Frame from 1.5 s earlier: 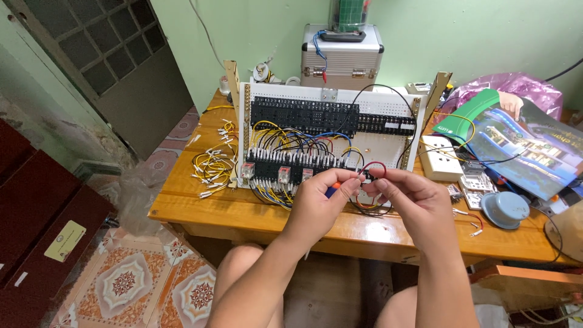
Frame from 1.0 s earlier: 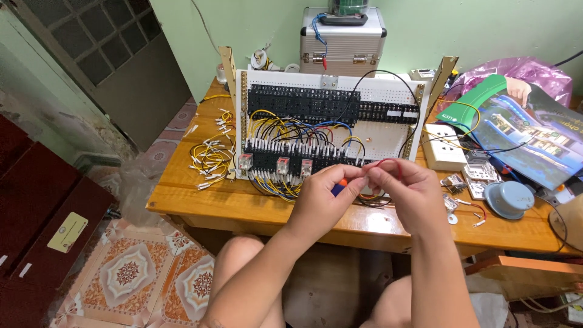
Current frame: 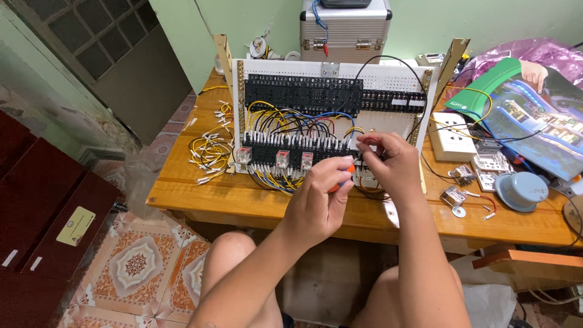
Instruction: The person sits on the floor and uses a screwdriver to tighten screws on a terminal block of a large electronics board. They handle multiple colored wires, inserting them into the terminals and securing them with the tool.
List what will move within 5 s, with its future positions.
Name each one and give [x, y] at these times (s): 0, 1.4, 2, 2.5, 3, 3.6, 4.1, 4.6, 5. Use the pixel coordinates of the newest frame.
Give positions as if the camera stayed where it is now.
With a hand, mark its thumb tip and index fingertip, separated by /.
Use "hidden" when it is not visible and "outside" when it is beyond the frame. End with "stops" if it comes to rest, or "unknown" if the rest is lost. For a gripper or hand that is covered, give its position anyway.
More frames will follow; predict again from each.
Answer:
orange and blue screwdriver: [343, 179] [357, 182] [353, 180] [350, 182] [354, 186] [356, 198] [355, 189] [354, 186] [350, 187]
left hand: [350, 184]/[348, 175] [357, 194]/[367, 191] [355, 206]/[371, 180] [363, 201]/[352, 180] [368, 206]/[354, 170] [363, 199]/[360, 172] [373, 200]/[364, 173] [374, 201]/[358, 187] [364, 203]/[351, 189]

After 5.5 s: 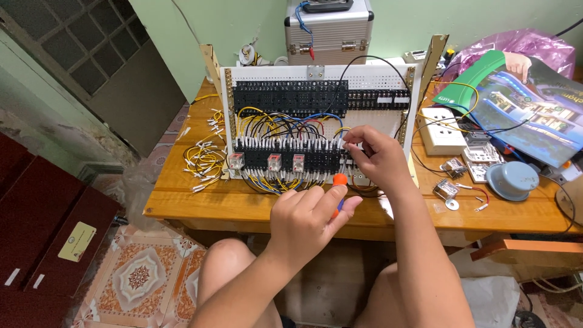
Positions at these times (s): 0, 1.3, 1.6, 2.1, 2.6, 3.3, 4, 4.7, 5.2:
left hand: [356, 203]/[341, 193] [352, 197]/[345, 179] [347, 204]/[372, 194] [354, 212]/[372, 202] [352, 206]/[370, 202] [345, 209]/[364, 195] [348, 197]/[366, 204] [359, 203]/[362, 193] [343, 199]/[361, 197]

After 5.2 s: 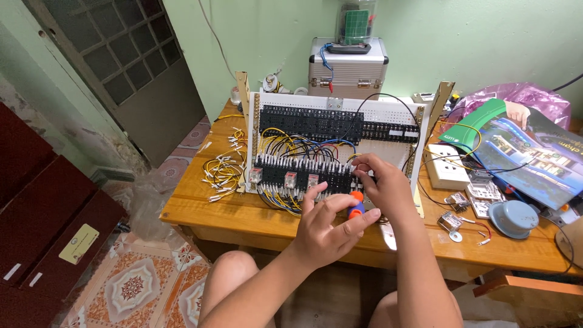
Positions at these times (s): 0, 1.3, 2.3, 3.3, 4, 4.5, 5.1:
orange and blue screwdriver: [356, 202] [362, 209] [367, 198] [375, 212] stops
left hand: [356, 215]/[374, 214] [364, 218]/[389, 216] [366, 208]/[389, 200] [380, 221]/[405, 216] [379, 227]/[400, 228] [379, 232]/[402, 235] [376, 233]/[405, 232]
right hand: [358, 172]/[354, 166] [379, 172]/[375, 161] [370, 173]/[372, 167] stops

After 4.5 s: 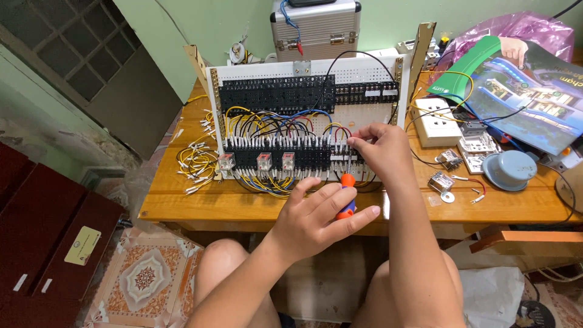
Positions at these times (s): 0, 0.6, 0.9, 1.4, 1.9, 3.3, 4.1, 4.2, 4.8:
left hand: [357, 209]/[379, 211] [352, 212]/[382, 208] [351, 212]/[382, 209] [351, 213]/[381, 209] [353, 212]/[383, 211] [356, 223]/[373, 217] [371, 228]/[392, 227] [371, 229]/[391, 227] [373, 222]/[395, 226]

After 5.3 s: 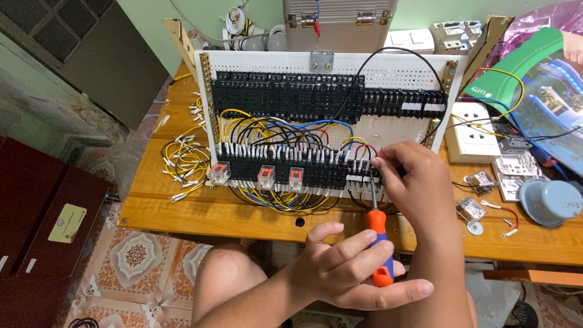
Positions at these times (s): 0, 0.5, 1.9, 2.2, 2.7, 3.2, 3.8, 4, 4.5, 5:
orange and blue screwdriver: [377, 227] [377, 228] [378, 226] [376, 222] [381, 224] [379, 225] [379, 224] [379, 224] [381, 226] [390, 224]
left hand: [402, 268]/[424, 285] [400, 270]/[427, 284] [394, 278]/[424, 283] [403, 263]/[416, 259] [397, 283]/[423, 282] [403, 274]/[419, 278] [398, 269]/[420, 276] [398, 272]/[422, 276] [400, 272]/[423, 276] [420, 282]/[451, 285]

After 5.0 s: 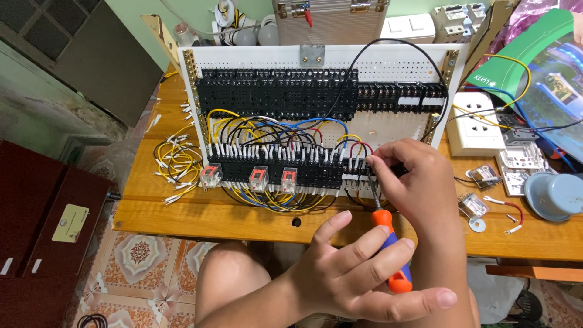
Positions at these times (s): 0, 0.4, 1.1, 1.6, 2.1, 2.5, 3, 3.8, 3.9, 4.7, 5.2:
orange and blue screwdriver: [384, 227] [384, 223] [379, 220] [369, 221] [372, 220] [374, 223] [372, 219] [374, 223] [373, 224] [370, 255] [373, 251]
left hand: [416, 288]/[448, 293] [420, 280]/[449, 283] [410, 271]/[432, 269] [411, 284]/[389, 256] [392, 262]/[415, 268] [410, 269]/[410, 258] [410, 273]/[424, 262] [395, 272]/[435, 277] [401, 270]/[436, 282] [383, 274]/[399, 270] [382, 261]/[411, 282]
right hand: [372, 159]/[376, 161] [373, 159]/[377, 161] [372, 158]/[377, 159] [370, 159]/[376, 160] [370, 159]/[374, 160] [369, 159]/[374, 160] [368, 159]/[373, 161] [370, 162]/[375, 168] [371, 163]/[372, 167] [367, 170]/[368, 172] [367, 158]/[371, 163]

